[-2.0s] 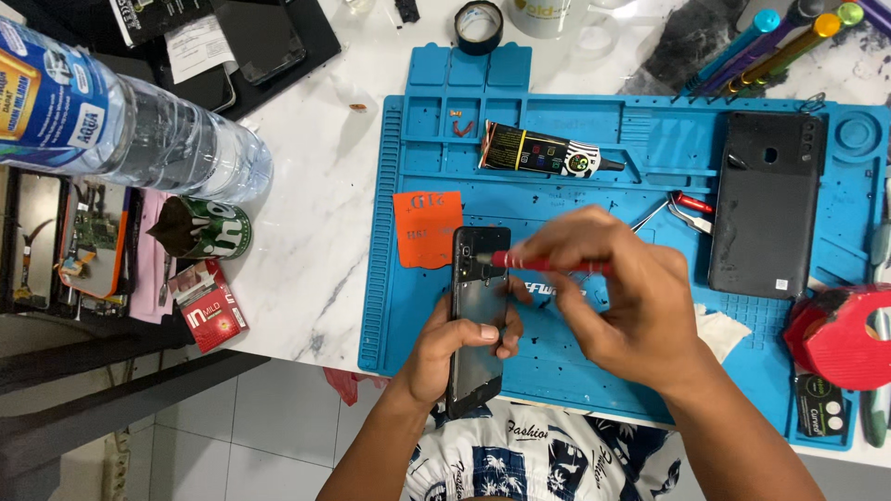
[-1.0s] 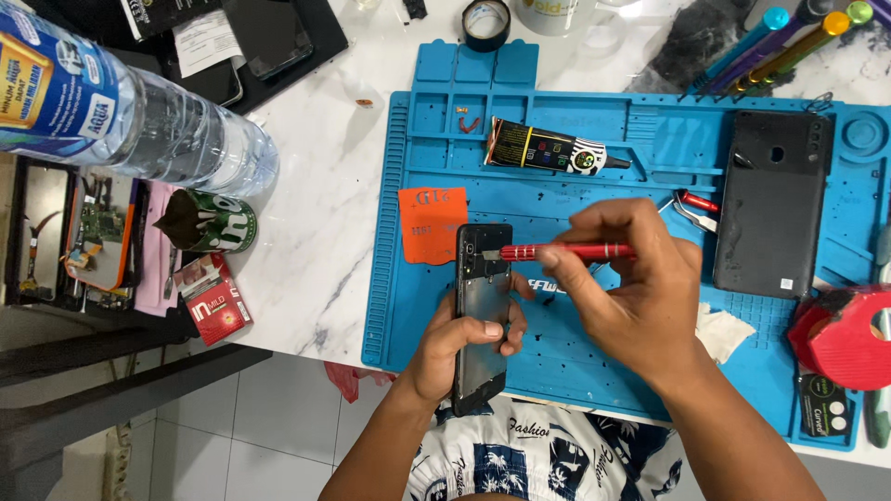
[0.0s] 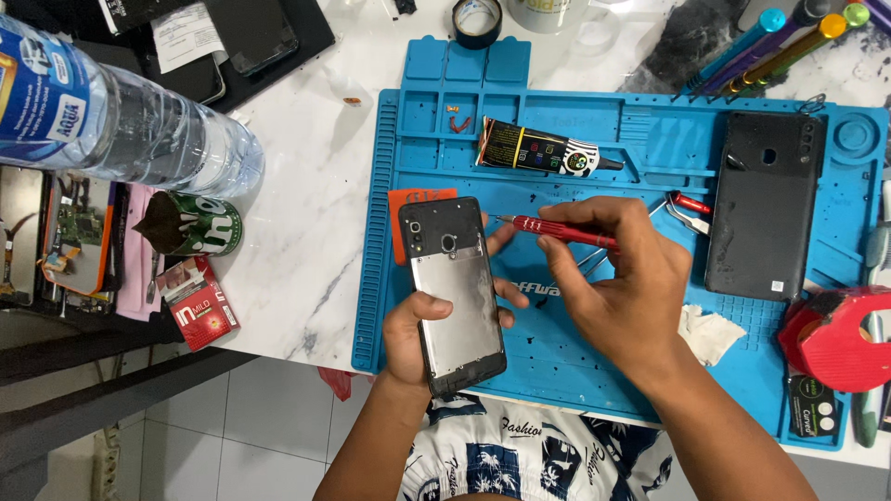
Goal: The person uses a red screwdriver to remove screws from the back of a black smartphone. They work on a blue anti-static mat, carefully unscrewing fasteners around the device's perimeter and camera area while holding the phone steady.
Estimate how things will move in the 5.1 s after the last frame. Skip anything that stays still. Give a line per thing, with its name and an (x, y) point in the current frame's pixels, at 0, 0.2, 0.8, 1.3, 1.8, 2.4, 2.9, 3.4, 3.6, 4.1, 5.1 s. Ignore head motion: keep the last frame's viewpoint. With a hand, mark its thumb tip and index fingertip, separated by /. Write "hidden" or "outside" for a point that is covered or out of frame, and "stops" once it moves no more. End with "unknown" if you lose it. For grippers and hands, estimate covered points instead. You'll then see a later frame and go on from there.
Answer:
black smartphone with exposed silver back plate: (452, 295) (451, 292) (438, 293) (460, 330) (462, 330) (472, 335) (476, 336) stops
red precision screwdriver: (564, 232) (555, 236) (571, 234) (532, 282) (517, 291) (526, 291) (535, 299) (546, 286) (550, 278) (556, 275) (552, 286)
left hand: (446, 306)/(484, 215) (441, 306)/(486, 216) (425, 305)/(469, 219) (460, 346)/(506, 279) (464, 346)/(506, 280) (486, 339)/(487, 252) (492, 336)/(477, 243) (496, 339)/(478, 242) (495, 341)/(511, 278) (499, 341)/(480, 241) (494, 339)/(515, 309)
right hand: (545, 232)/(567, 217) (538, 237)/(553, 219) (546, 236)/(575, 217) (517, 292)/(547, 276) (501, 303)/(530, 290) (503, 304)/(538, 277) (548, 292)/(532, 307) (533, 286)/(550, 285) (530, 277)/(563, 262) (533, 281)/(565, 251) (529, 299)/(556, 269)

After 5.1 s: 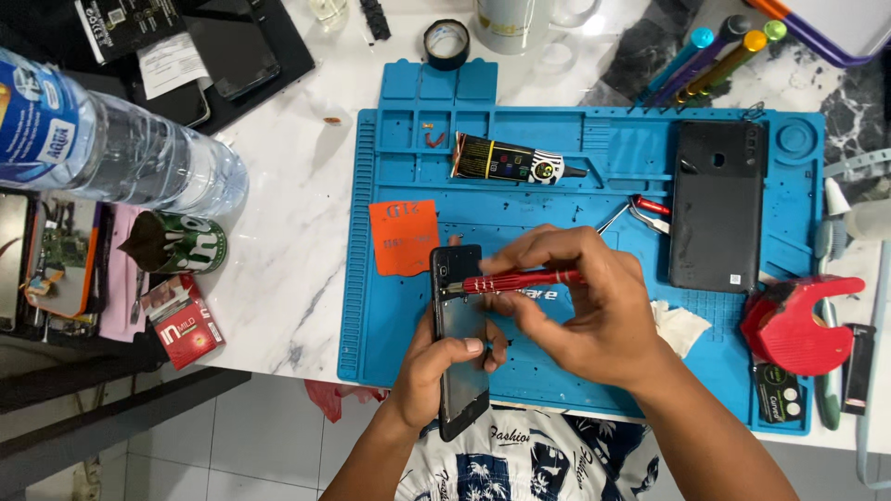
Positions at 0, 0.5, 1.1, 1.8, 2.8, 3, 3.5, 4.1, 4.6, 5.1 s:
black smartphone with exposed silver back plate: (461, 340) (462, 341) (462, 340) (442, 315) (453, 334) stops
red precision screwdriver: (522, 281) (519, 283) (520, 279) (531, 246) (531, 258) (538, 252) (543, 255) (536, 249) stops
left hand: (476, 340)/(495, 311) (476, 341)/(493, 311) (478, 338)/(498, 305) (446, 324)/(492, 262) (453, 349)/(503, 295) (455, 348)/(501, 281) (459, 348)/(496, 271) (458, 345)/(504, 298) (458, 344)/(501, 292) (459, 345)/(498, 305)
right hand: (502, 295)/(525, 265) (508, 297)/(526, 279) (517, 291)/(535, 272) (512, 249)/(537, 231) (519, 261)/(523, 260) (519, 245)/(546, 250) (547, 265)/(519, 251) (520, 263)/(536, 240) (521, 262)/(544, 238) (547, 264)/(548, 252)

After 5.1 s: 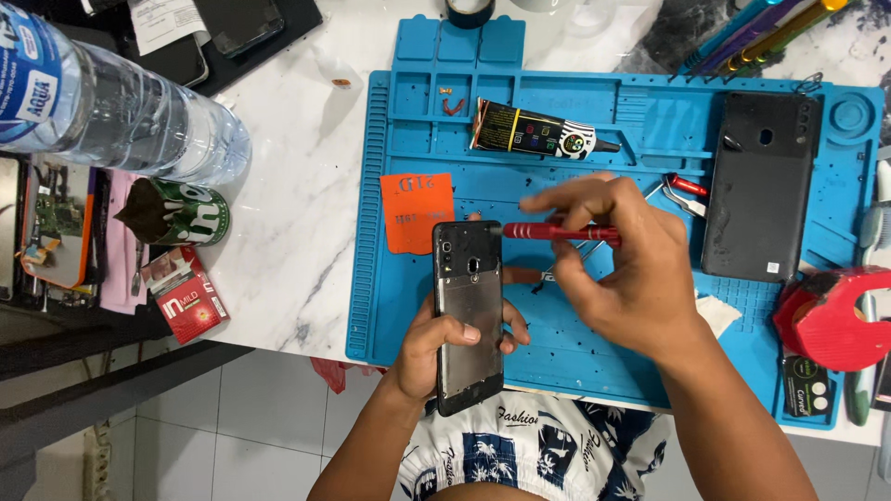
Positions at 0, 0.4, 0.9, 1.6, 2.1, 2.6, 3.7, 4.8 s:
black smartphone with exposed silver back plate: (469, 316) (466, 315) (451, 298) (457, 290) (461, 292) (439, 290) (445, 292) (449, 291)
red precision screwdriver: (561, 232) (556, 227) (562, 222) (533, 260) (530, 253) (566, 227) (538, 256) (543, 253)
left hand: (474, 330)/(514, 288) (471, 329)/(513, 278) (443, 312)/(497, 225) (456, 306)/(502, 211) (460, 311)/(506, 221) (420, 316)/(478, 204) (432, 324)/(502, 210) (440, 324)/(496, 211)
right hand: (572, 247)/(578, 234) (532, 237)/(571, 209) (539, 224)/(559, 206) (519, 275)/(553, 250) (510, 265)/(543, 245) (540, 227)/(578, 218) (515, 263)/(552, 252) (520, 257)/(562, 245)

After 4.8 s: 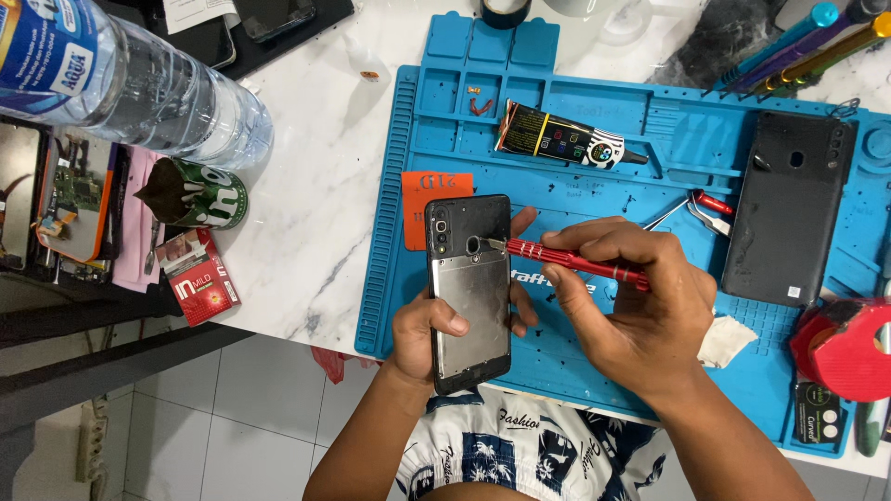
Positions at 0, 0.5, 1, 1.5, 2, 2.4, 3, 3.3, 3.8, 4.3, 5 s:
black smartphone with exposed silver back plate: (469, 294) (473, 294) (484, 296) (480, 296) (466, 292) (461, 285) (468, 322) (473, 325) (474, 337) stops
red precision screwdriver: (572, 263) (571, 262) (588, 261) (584, 251) (588, 234) (593, 237) (575, 263) (564, 269) (556, 275) (562, 273) (563, 258)
left hand: (460, 327)/(521, 216) (477, 327)/(521, 216) (494, 332)/(524, 225) (490, 329)/(522, 223) (446, 319)/(523, 226) (445, 304)/(508, 208) (459, 350)/(491, 240) (467, 350)/(489, 234) (476, 356)/(488, 237) (480, 364)/(498, 242) (479, 363)/(495, 235)
right hand: (548, 265)/(593, 256) (551, 265)/(584, 258) (574, 269)/(604, 262) (561, 261)/(603, 234) (570, 236)/(595, 218) (573, 236)/(611, 222) (552, 270)/(601, 252) (544, 270)/(583, 262) (527, 294)/(553, 271) (543, 267)/(554, 272) (552, 274)/(567, 229)

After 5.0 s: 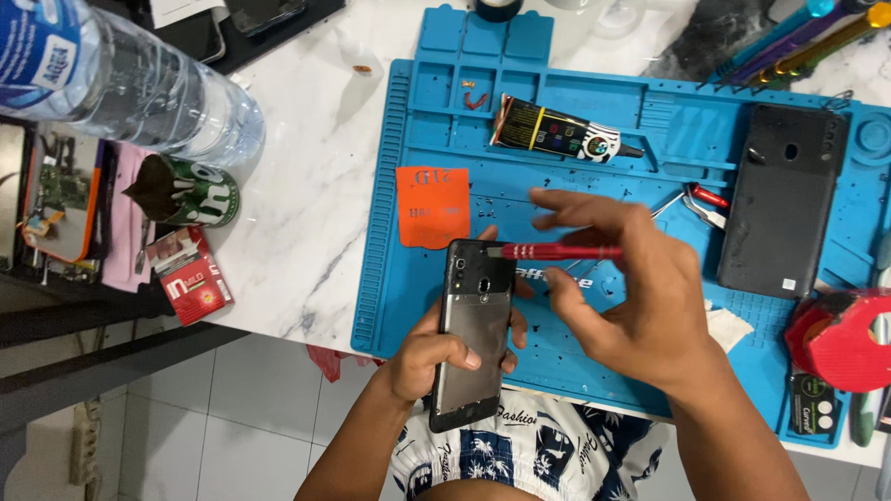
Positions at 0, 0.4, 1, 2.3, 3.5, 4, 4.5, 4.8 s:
black smartphone with exposed silver back plate: (472, 334) (472, 334) (472, 335) (467, 321) (463, 339) (477, 354) stops
red precision screwdriver: (561, 252) (562, 259) (560, 259) (558, 234) (529, 272) (555, 275) (533, 280) (535, 281)
left hand: (476, 359)/(491, 231) (477, 357)/(489, 230) (478, 358)/(493, 233) (457, 334)/(496, 210) (461, 346)/(498, 233) (491, 356)/(511, 239) (484, 349)/(518, 262) (484, 350)/(508, 240)
right hand: (549, 269)/(564, 223) (546, 265)/(563, 266) (543, 269)/(569, 256) (543, 236)/(557, 226) (511, 283)/(539, 263) (521, 287)/(560, 267) (551, 302)/(513, 272) (535, 305)/(527, 272)

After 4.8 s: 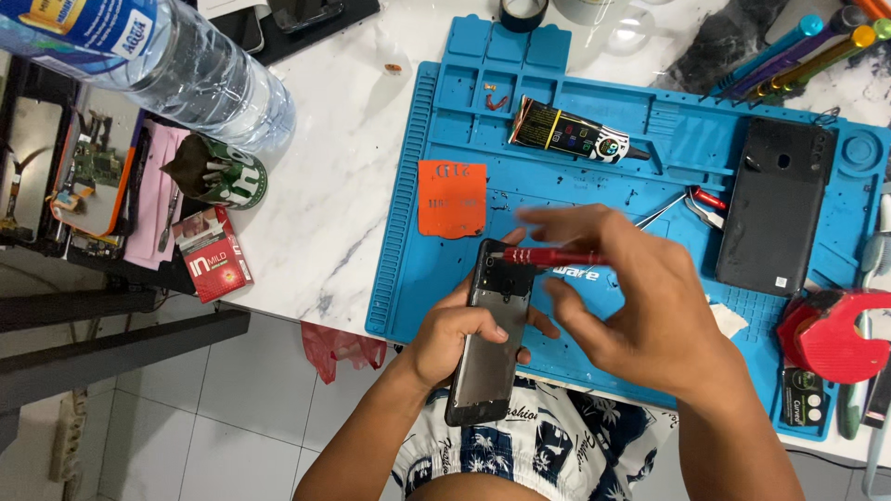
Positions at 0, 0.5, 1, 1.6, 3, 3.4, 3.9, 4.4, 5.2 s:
black smartphone with exposed silver back plate: (491, 333) (493, 332) (493, 333) (493, 333) (478, 310) (488, 326) (533, 167) (507, 148) (493, 141)
red precision screwdriver: (557, 257) (562, 260) (564, 256) (568, 254) (675, 210) (675, 212) (729, 200) (695, 209) (608, 242)
left hand: (500, 329)/(524, 231) (503, 331)/(535, 260) (503, 331)/(535, 262) (505, 329)/(525, 231) (461, 327)/(516, 210) (470, 349)/(528, 226) (473, 82)/(599, 80) (446, 85)/(571, 56) (434, 83)/(545, 46)
right hand: (555, 281)/(550, 247) (580, 283)/(542, 253) (586, 277)/(572, 251) (564, 269)/(579, 247) (654, 202)/(713, 203) (651, 204)/(713, 207) (708, 182)/(774, 201) (670, 196)/(738, 203) (581, 241)/(639, 232)

